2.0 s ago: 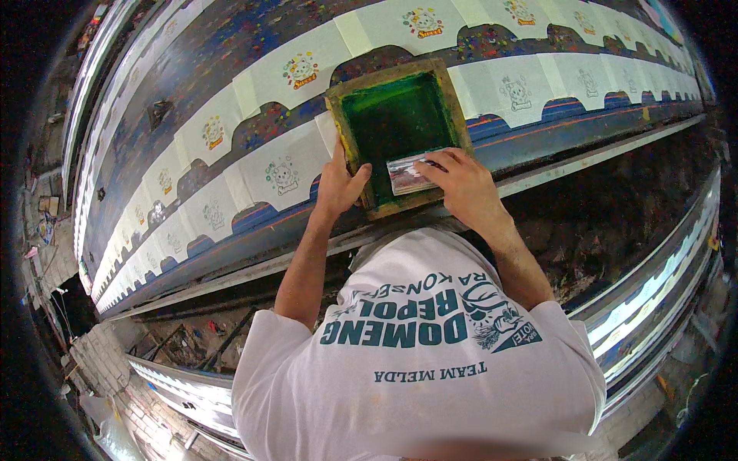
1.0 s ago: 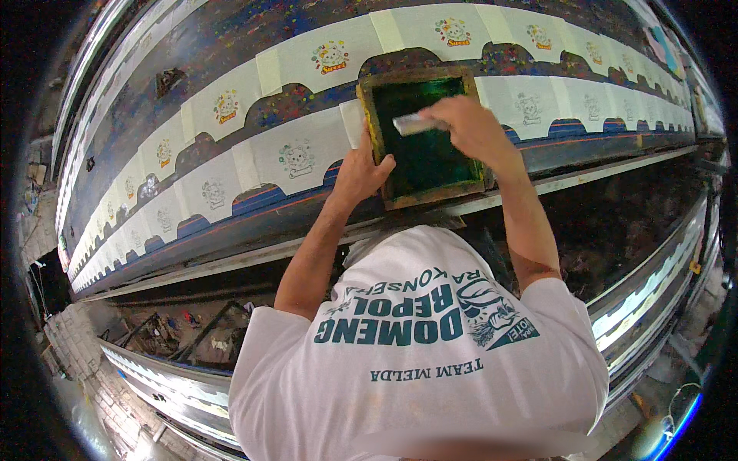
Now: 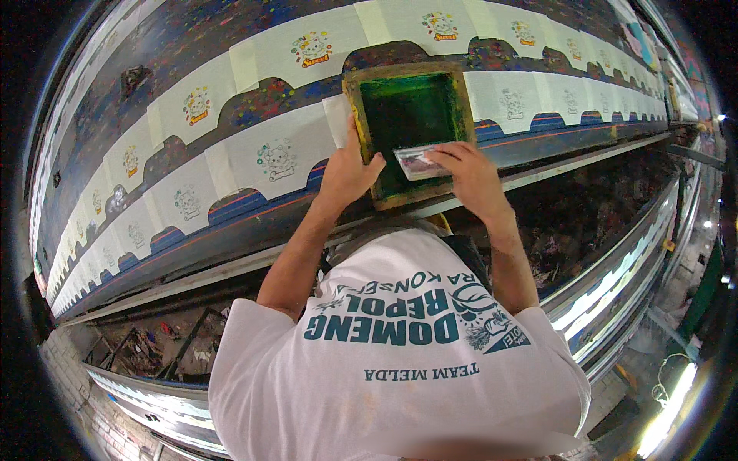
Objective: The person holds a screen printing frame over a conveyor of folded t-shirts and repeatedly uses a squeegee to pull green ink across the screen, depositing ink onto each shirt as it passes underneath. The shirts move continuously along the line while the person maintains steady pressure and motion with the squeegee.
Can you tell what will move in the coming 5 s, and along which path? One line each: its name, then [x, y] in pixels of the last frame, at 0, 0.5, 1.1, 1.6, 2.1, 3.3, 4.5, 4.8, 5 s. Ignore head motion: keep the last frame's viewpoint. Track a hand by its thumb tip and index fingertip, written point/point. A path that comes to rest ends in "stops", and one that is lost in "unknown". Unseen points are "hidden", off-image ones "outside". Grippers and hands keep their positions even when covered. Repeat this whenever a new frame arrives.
wooden screen printing frame with green ink: [409, 131] [437, 120] [487, 112] [487, 114] [493, 115] [498, 115] [542, 108] stops
small squeegee: [424, 160] [454, 157] [512, 143] [507, 140] [501, 84] [515, 143] [568, 134] [571, 127] [561, 88]
left hand: [377, 157]/[346, 116] [400, 149]/[371, 106] [464, 133]/[440, 94] [465, 132]/[440, 94] [471, 133]/[441, 93] [475, 134]/[445, 95] [531, 124]/[512, 89] stops
right hand: [455, 169]/[430, 153] [476, 173]/[458, 151] [527, 158]/[518, 138] [524, 160]/[511, 138] [520, 90]/[504, 77] [535, 155]/[520, 137] [576, 144]/[570, 129] [580, 134]/[572, 121] [572, 97]/[562, 84]

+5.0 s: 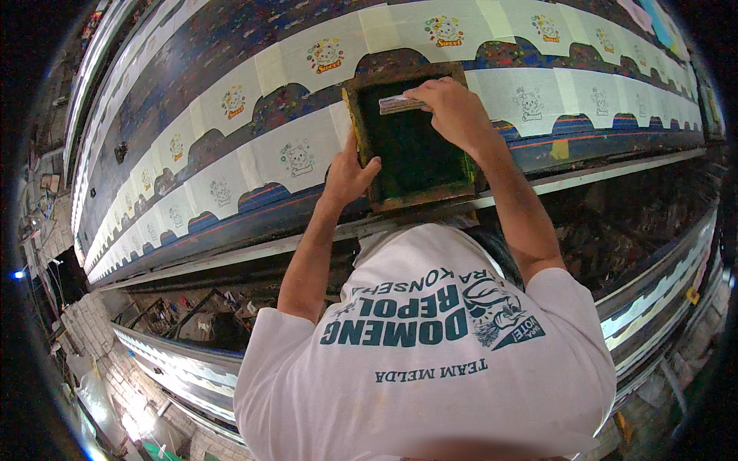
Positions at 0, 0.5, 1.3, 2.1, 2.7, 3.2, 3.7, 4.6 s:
wooden screen printing frame with green ink: [411, 136] [417, 133] [417, 132] [504, 114] [503, 114] [509, 114] [518, 116] [535, 110]
small squeegee: [408, 104] [423, 158] [422, 169] [527, 148] [529, 152] [521, 112] [519, 85] [549, 146]
left hand: [376, 162]/[352, 121] [384, 159]/[354, 117] [383, 160]/[354, 120] [479, 138]/[452, 98] [477, 137]/[455, 94] [483, 135]/[460, 91] [491, 131]/[465, 88] [503, 136]/[475, 90]
right hand: [436, 110]/[410, 97] [451, 162]/[425, 148] [451, 180]/[424, 162] [545, 164]/[531, 143] [544, 160]/[531, 145] [541, 122]/[522, 106] [543, 92]/[521, 78] [566, 159]/[554, 140]

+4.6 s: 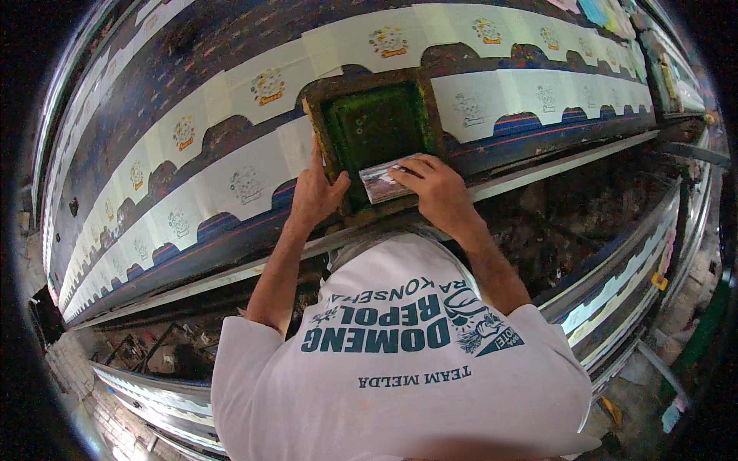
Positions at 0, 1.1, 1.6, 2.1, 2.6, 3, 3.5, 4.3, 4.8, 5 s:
wooden screen printing frame with green ink: [376, 141] [448, 123] [450, 123] [461, 123] [461, 124] [474, 114] [521, 106] [518, 109] [529, 108] [529, 108]
small squeegee: [391, 179] [475, 158] [465, 122] [460, 90] [478, 152] [492, 149] [546, 135] [534, 87] [548, 133] [540, 99]
left hand: [345, 176]/[314, 134] [420, 146]/[394, 108] [424, 147]/[397, 108] [433, 145]/[401, 104] [433, 148]/[401, 107] [441, 148]/[412, 104] [502, 130]/[482, 91] [502, 127]/[481, 92] [512, 126]/[488, 87] [511, 127]/[488, 88]
right hand: [418, 188]/[396, 171] [493, 165]/[475, 148] [486, 130]/[467, 117] [482, 96]/[460, 82] [502, 160]/[481, 146] [515, 158]/[497, 141] [558, 147]/[549, 130] [546, 94]/[535, 81] [563, 138]/[549, 126] [554, 103]/[541, 91]

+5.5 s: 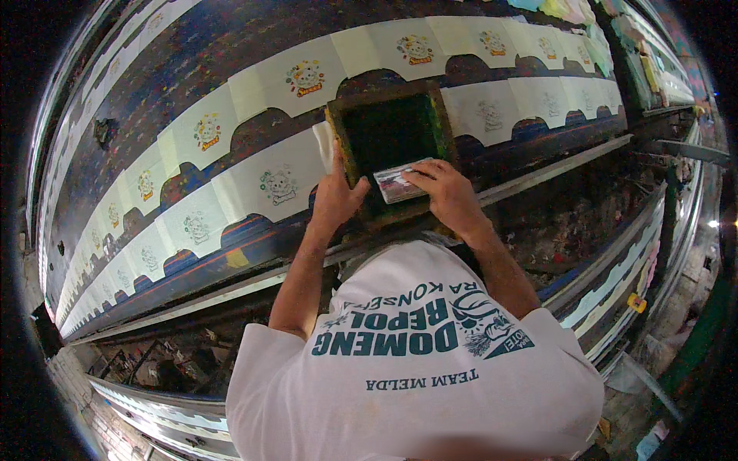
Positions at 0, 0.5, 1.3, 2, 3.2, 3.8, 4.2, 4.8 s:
wooden screen printing frame with green ink: [392, 150] [432, 133] [467, 125] [473, 129] [488, 121] [529, 111] [519, 114] [526, 115]
small squeegee: [405, 181] [446, 169] [493, 153] [493, 147] [503, 150] [553, 134] stops
left hand: [362, 181]/[330, 142] [399, 170]/[369, 123] [444, 149]/[423, 110] [448, 151]/[421, 114] [460, 151]/[434, 108] [517, 132]/[499, 96] [506, 135]/[487, 101] [512, 132]/[491, 97]
right hand: [429, 189]/[407, 174] [471, 178]/[450, 161] [505, 163]/[492, 148] [508, 148]/[493, 139] [523, 158]/[508, 142] [563, 144]/[555, 130] stops

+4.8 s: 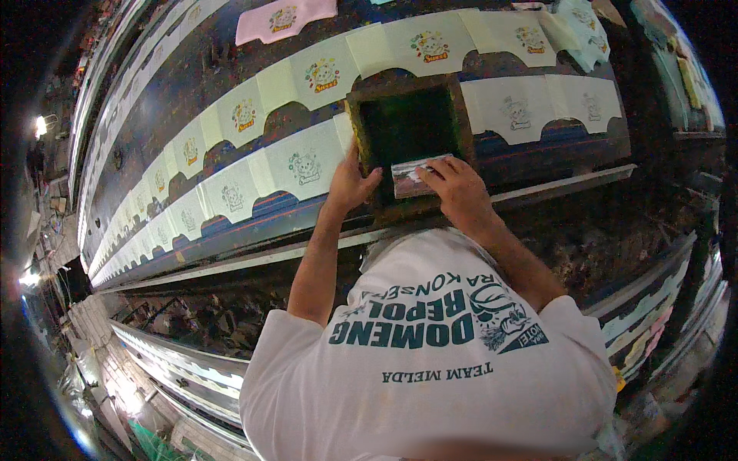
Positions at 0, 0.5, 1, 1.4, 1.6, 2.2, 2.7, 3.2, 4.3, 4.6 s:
wooden screen printing frame with green ink: [411, 145] [411, 146] [415, 144] [416, 144] [417, 142] [483, 119] [496, 125] [493, 124] [507, 132] [508, 129]
small squeegee: [421, 176] [405, 119] [416, 139] [418, 150] [423, 174] [496, 159] [519, 154] [518, 160] [510, 111] [521, 154]
left hand: [378, 170]/[354, 130] [380, 171]/[356, 132] [384, 169]/[357, 131] [387, 170]/[358, 132] [386, 170]/[360, 130] [452, 154]/[421, 107] [468, 148]/[449, 113] [465, 148]/[446, 115] [480, 150]/[453, 107] [480, 150]/[452, 108]
right hand: [444, 188]/[421, 171] [431, 125]/[407, 113] [442, 142]/[416, 131] [446, 155]/[420, 141] [452, 184]/[426, 167] [515, 173]/[501, 152] [531, 167]/[520, 149] [533, 169]/[519, 154] [529, 114]/[511, 100] [543, 165]/[525, 146]

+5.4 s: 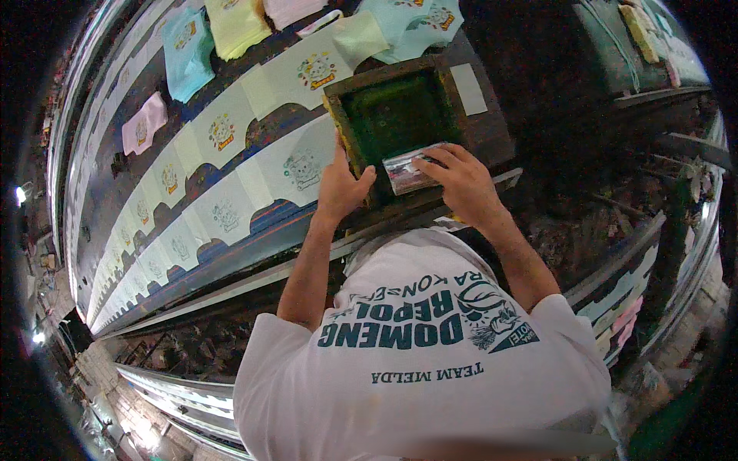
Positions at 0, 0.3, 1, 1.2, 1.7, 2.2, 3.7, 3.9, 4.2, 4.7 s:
wooden screen printing frame with green ink: [397, 129] [409, 128] [411, 133] [411, 130] [417, 130] [417, 129] [566, 192] [593, 203] [600, 202] [590, 200]
small squeegee: [415, 168] [430, 163] [417, 133] [401, 101] [419, 136] [431, 154] [561, 230] [583, 231] [590, 223] [579, 218]
left hand: [370, 170]/[333, 129] [382, 163]/[353, 128] [381, 164]/[351, 132] [383, 162]/[352, 127] [387, 160]/[353, 123] [387, 158]/[352, 122] [535, 195]/[533, 140] [562, 191]/[571, 143] [578, 180]/[596, 145] [572, 166]/[594, 155]
right hand: [444, 180]/[416, 163] [451, 175]/[431, 157] [444, 136]/[419, 125] [429, 105]/[403, 95] [448, 134]/[423, 125] [457, 158]/[433, 144] [564, 250]/[576, 241] [583, 250]/[594, 241] [583, 249]/[597, 237] [568, 235]/[581, 231]

